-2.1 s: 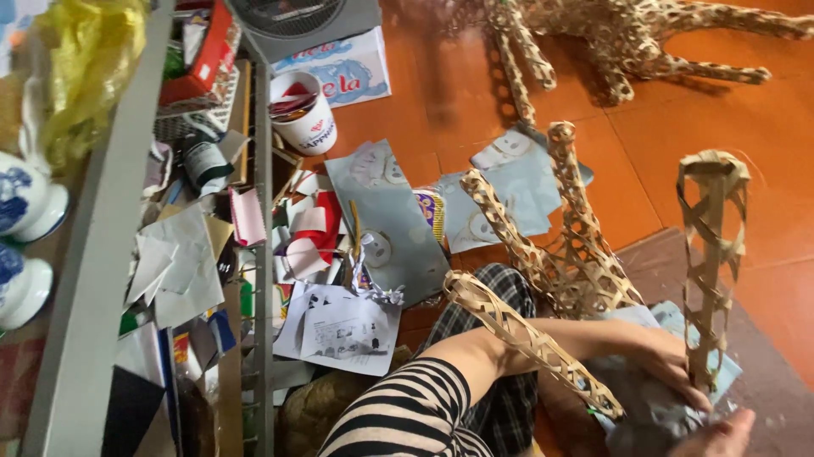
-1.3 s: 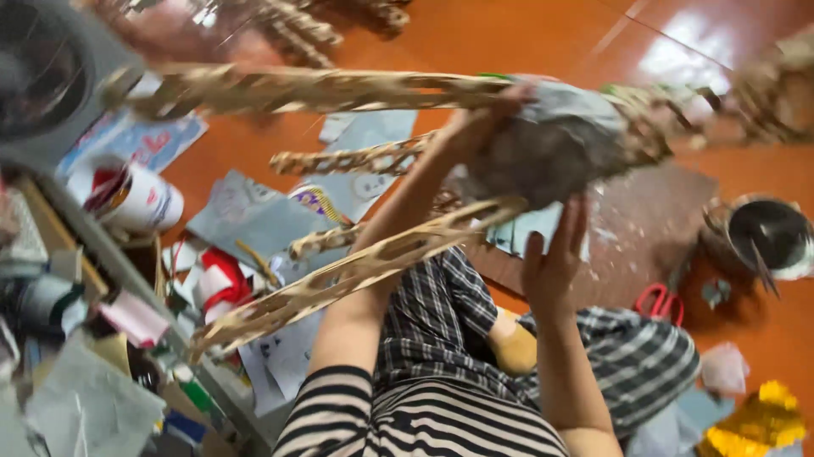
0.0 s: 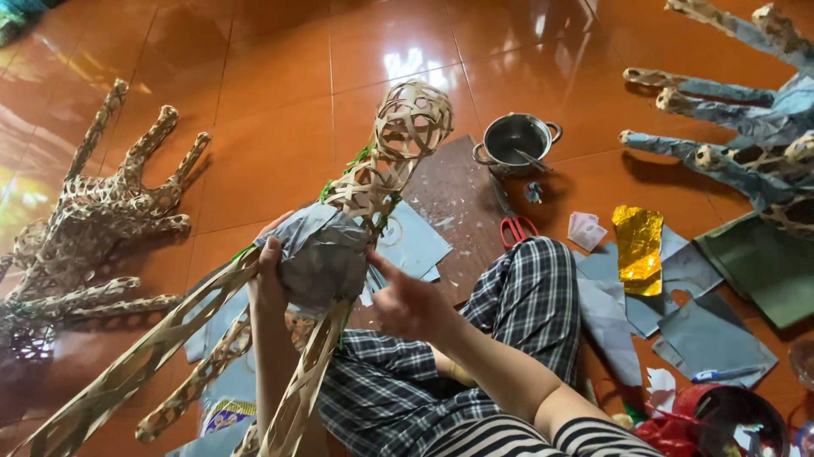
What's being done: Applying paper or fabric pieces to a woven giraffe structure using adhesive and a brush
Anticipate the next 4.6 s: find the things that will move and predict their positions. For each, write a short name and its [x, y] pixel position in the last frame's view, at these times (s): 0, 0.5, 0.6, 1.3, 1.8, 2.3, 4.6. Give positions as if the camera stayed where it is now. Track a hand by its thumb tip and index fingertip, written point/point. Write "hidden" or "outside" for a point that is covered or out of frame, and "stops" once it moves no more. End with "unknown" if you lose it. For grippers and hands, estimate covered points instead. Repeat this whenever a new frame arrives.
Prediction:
woven bamboo giraffe frame: [324, 254] [337, 269] [322, 270] [327, 288] [297, 195] [266, 200] [266, 200]
left hand: [289, 235]/[288, 220] [306, 228]/[305, 226] [265, 245]/[271, 243] [240, 322]/[265, 309] [281, 307]/[299, 289] [292, 311]/[291, 303] outside
right hand: [385, 278]/[361, 242] [367, 283]/[372, 276] [367, 288]/[370, 272] [438, 326]/[425, 335] [323, 252]/[323, 251] [396, 282]/[385, 260] [441, 282]/[443, 286]

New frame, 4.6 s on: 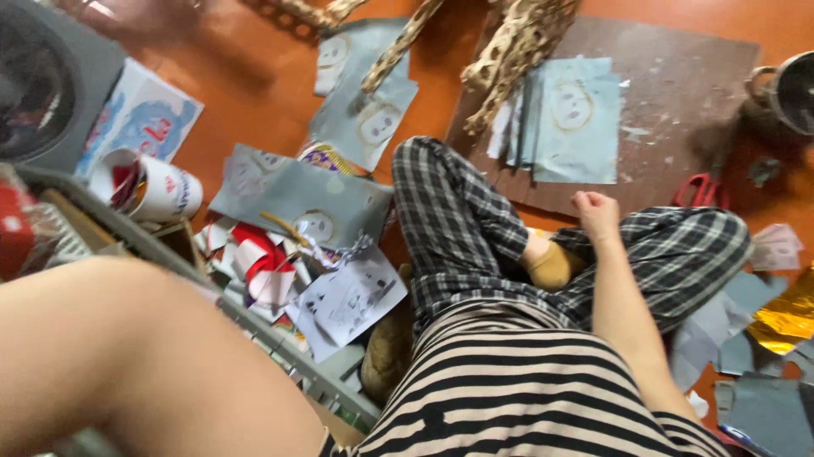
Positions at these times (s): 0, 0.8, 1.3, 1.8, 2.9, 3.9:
long thin glue brush: outside outside [803, 135] [776, 118] [561, 166] [560, 110]
blue cartoon-print paper sheet: [576, 121] [572, 126] [570, 130] [563, 135] [575, 127] [573, 135]
left hand: outside [536, 181]/[532, 170] [518, 173]/[511, 159] [517, 179]/[514, 159] [519, 157]/[518, 144] [515, 172]/[514, 170]
right hand: [575, 193]/[573, 197] [578, 202]/[576, 178] [803, 159]/[802, 166] [754, 146]/[744, 153] [568, 226]/[572, 190] [564, 164]/[564, 131]

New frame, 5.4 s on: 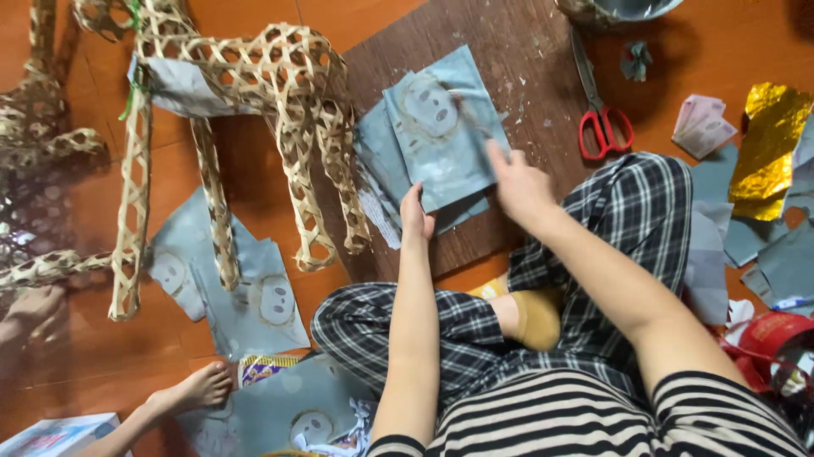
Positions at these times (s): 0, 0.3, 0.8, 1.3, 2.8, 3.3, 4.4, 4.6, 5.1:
woven bamboo giraffe frame: [226, 74] [226, 74] [226, 74] [226, 74] [226, 74] [229, 96] [301, 105] stops
long thin glue brush: [476, 123] [411, 137] [462, 111] [463, 228] [634, 8] stops
blue cartoon-print paper sheet: [445, 127] [449, 127] [443, 127] [450, 128] [462, 109] [472, 248] [397, 170] [394, 168] [387, 164]
left hand: [419, 179]/[422, 178] [420, 181]/[424, 181] [421, 181]/[427, 181] [421, 181]/[424, 181] [434, 178]/[425, 157] [282, 210]/[309, 191] [351, 180]/[350, 180] [352, 176]/[352, 175] [360, 178]/[357, 176]
right hand: [512, 177]/[492, 142] [460, 184]/[428, 157] [495, 158]/[473, 127] [500, 268]/[487, 246] [467, 145]/[453, 144] [500, 262]/[482, 271] [360, 72]/[374, 71] [356, 68]/[373, 68] [352, 157]/[368, 100]

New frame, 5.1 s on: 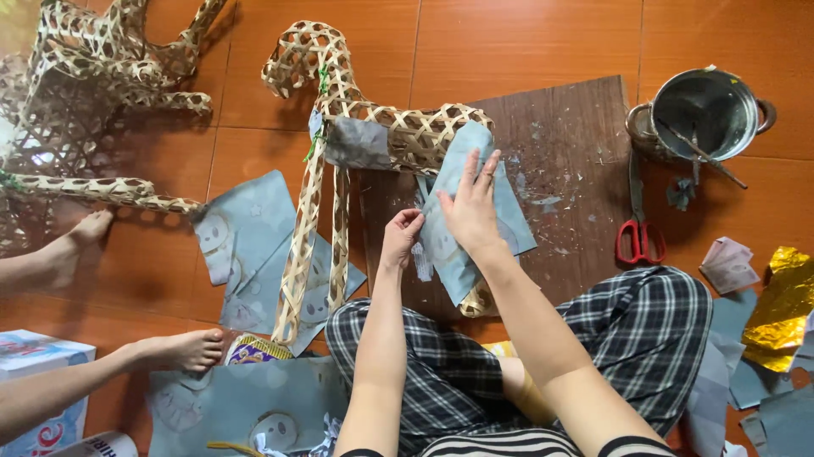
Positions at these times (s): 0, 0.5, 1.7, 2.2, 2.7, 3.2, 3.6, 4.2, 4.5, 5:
woven bamboo giraffe frame: [397, 137] [401, 146] [395, 141] [394, 144] [391, 147] [384, 149] [377, 158] [358, 142] [360, 83] [382, 55]
blue cartoon-print paper sheet: [460, 209] [467, 200] [463, 190] [463, 193] [459, 193] [452, 200] [447, 213] [425, 205] [434, 113] [466, 68]
blue cartoon-print paper sheet: [513, 222] [513, 222] [513, 222] [513, 222] [513, 222] [513, 222] [513, 222] [513, 222] [513, 222] [460, 214]
left hand: [423, 215]/[420, 212] [463, 200]/[459, 173] [494, 194]/[454, 162] [494, 196]/[458, 175] [474, 182]/[453, 179] [468, 189]/[448, 179] [464, 206]/[434, 183] [382, 237]/[375, 219] [360, 256]/[365, 251] [421, 250]/[425, 247]
right hand: [439, 193]/[476, 149] [447, 183]/[487, 150] [485, 219]/[491, 213] [489, 199]/[496, 194] [482, 210]/[478, 198] [475, 217]/[462, 195] [484, 249]/[487, 224] [451, 250]/[455, 225] [485, 145]/[489, 124] [447, 266]/[449, 235]

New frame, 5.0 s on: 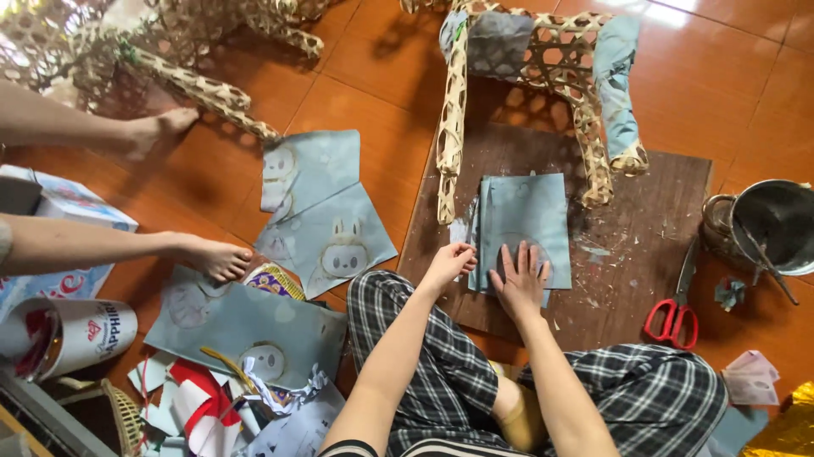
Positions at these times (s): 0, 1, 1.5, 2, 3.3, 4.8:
long thin glue brush: [766, 260] [766, 260] [766, 260] [766, 260] [767, 250] [537, 207]
left hand: [472, 249]/[476, 247] [481, 259]/[479, 255] [471, 255]/[476, 219] [469, 246]/[480, 235] [459, 237]/[447, 226] [473, 241]/[467, 240]
right hand: [490, 272]/[504, 245] [500, 260]/[512, 238] [711, 223]/[733, 232] [733, 256]/[774, 249] [724, 285]/[720, 276] [531, 259]/[531, 238]

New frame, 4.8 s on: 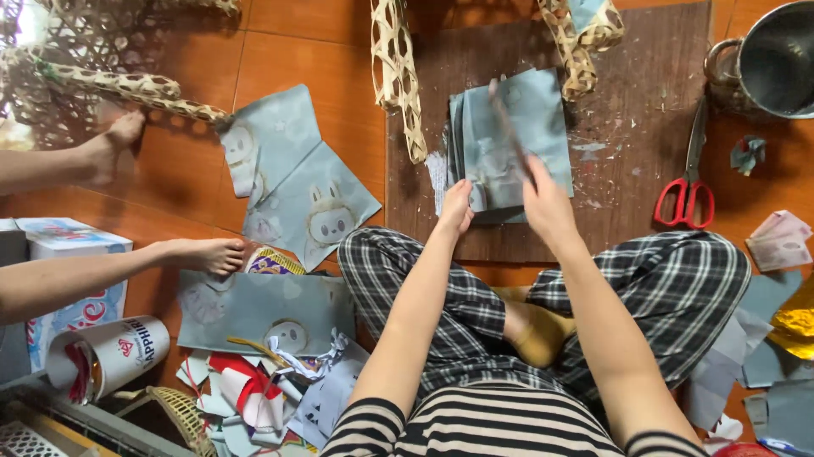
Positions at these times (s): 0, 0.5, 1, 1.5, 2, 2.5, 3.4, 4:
long thin glue brush: [510, 132] [556, 180] [537, 163] [518, 115] [556, 198] [523, 134] [752, 75] [778, 99]
right hand: [527, 186]/[523, 162] [566, 235]/[574, 200] [546, 194]/[554, 164] [527, 173]/[530, 139] [569, 261]/[572, 225] [544, 195]/[541, 160] [758, 97]/[771, 94] [654, 130]/[667, 100]

